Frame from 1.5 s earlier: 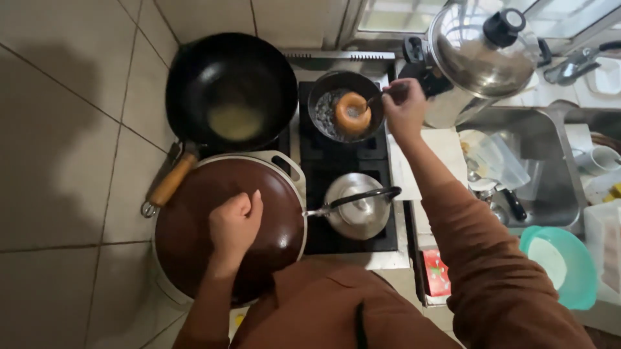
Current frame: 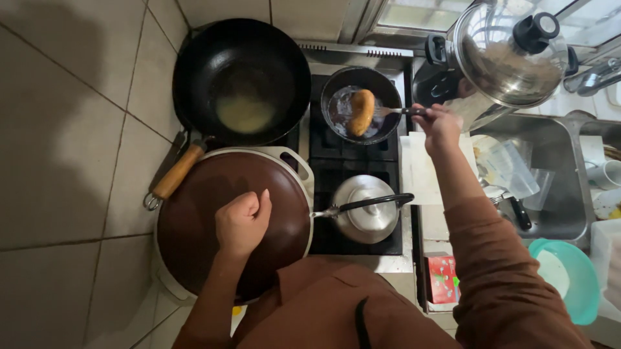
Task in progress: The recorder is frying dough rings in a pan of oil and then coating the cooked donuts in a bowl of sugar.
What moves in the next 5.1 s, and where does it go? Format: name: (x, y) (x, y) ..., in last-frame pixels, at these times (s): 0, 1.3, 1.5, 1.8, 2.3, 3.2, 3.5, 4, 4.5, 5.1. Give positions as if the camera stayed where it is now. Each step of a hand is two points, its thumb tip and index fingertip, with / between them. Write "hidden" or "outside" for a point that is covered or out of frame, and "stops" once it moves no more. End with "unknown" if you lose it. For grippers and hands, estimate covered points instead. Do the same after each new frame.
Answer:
black-handled metal fork: (396, 111) (372, 104) (376, 107) (394, 114) (421, 112) (402, 135) stops
golden fried donut: (361, 112) (347, 115) (343, 115) (355, 118) (367, 110) stops
right hand: (429, 111)/(434, 104) (382, 97)/(389, 89) (399, 102)/(402, 96) (422, 110)/(428, 104) (442, 117)/(454, 115) (423, 136)/(434, 137) (424, 138)/(435, 138) stops

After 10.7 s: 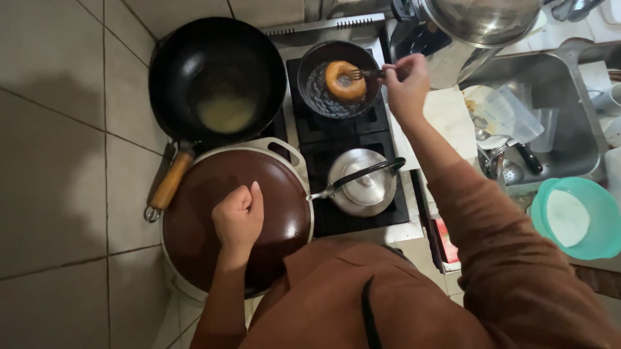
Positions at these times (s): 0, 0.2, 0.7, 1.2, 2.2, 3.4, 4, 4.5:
black-handled metal fork: (376, 74) (364, 72) (352, 75) (357, 75) (380, 107) (343, 88) (334, 70) (342, 66)
golden fried donut: (344, 80) (347, 84) (320, 86) (326, 86) (337, 87) (332, 101) (303, 78) (319, 71)
left hand: (257, 184)/(245, 209) (259, 185)/(247, 209) (259, 185)/(246, 210) (258, 185)/(246, 210) (285, 185)/(276, 188) (253, 225)/(210, 211) (250, 228)/(206, 214) (247, 223)/(208, 208)
right hand: (391, 66)/(400, 62) (367, 61)/(376, 58) (373, 67)/(373, 66) (389, 66)/(393, 63) (408, 146)/(416, 153) (347, 75)/(353, 69) (358, 64)/(360, 62) (371, 64)/(374, 59)

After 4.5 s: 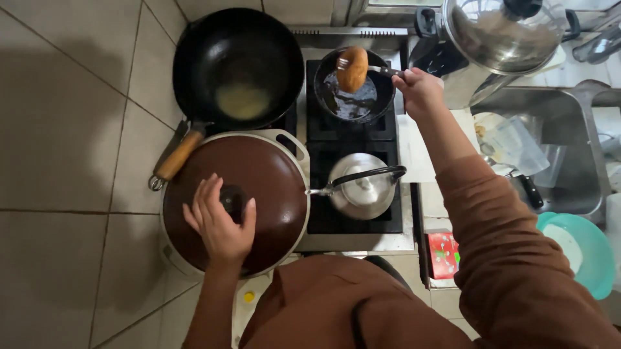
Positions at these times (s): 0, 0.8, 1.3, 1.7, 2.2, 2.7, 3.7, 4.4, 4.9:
black-handled metal fork: (376, 69) (385, 72) (385, 70) (387, 70) (390, 69) (400, 63) (411, 59) (464, 124) (489, 165)
golden fried donut: (352, 69) (359, 72) (359, 71) (362, 71) (364, 69) (373, 62) (380, 57) (437, 116) (462, 143)
left hand: (252, 201)/(218, 178) (266, 189)/(235, 161) (267, 189)/(236, 160) (269, 192)/(241, 160) (269, 192)/(242, 160) (270, 190)/(244, 159) (268, 190)/(243, 159) (264, 188)/(239, 155) (263, 187)/(238, 154)
right hand: (405, 71)/(410, 67) (417, 73)/(421, 70) (417, 72)/(422, 70) (420, 73)/(423, 70) (423, 72)/(427, 70) (431, 70)/(431, 73) (441, 66)/(440, 69) (490, 135)/(489, 134) (507, 180)/(509, 179)

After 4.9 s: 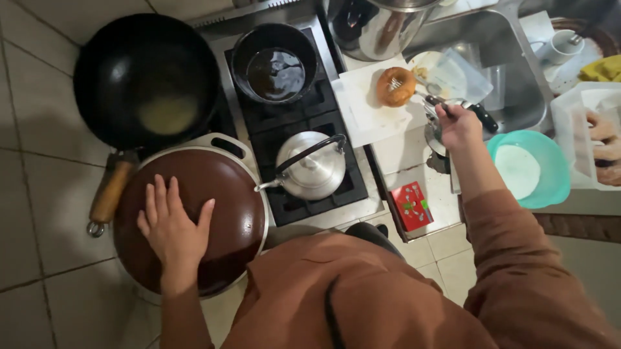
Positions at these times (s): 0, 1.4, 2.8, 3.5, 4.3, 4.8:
black-handled metal fork: (428, 98) (497, 94) stops
golden fried donut: (395, 86) (579, 91) stops
left hand: (211, 201)/(171, 177) (587, 235)/(605, 217) outside outside outside (594, 333)/(548, 343)
right hand: (452, 105)/(453, 105) (570, 252)/(584, 245) outside outside unknown

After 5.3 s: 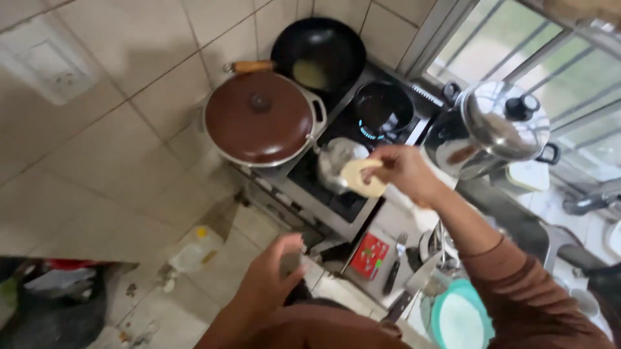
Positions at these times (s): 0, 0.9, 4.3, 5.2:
black-handled metal fork: (395, 264) (395, 264) hidden (405, 256)
pale dough ring: (364, 177) (373, 105) (402, 102) (402, 102)
left hand: (302, 266)/(295, 237) (275, 282)/(265, 266) (304, 183)/(361, 190) (315, 130)/(327, 132)
right hand: (367, 173)/(363, 168) (381, 93)/(379, 91) (306, 263)/(307, 251) (406, 261)/(412, 270)

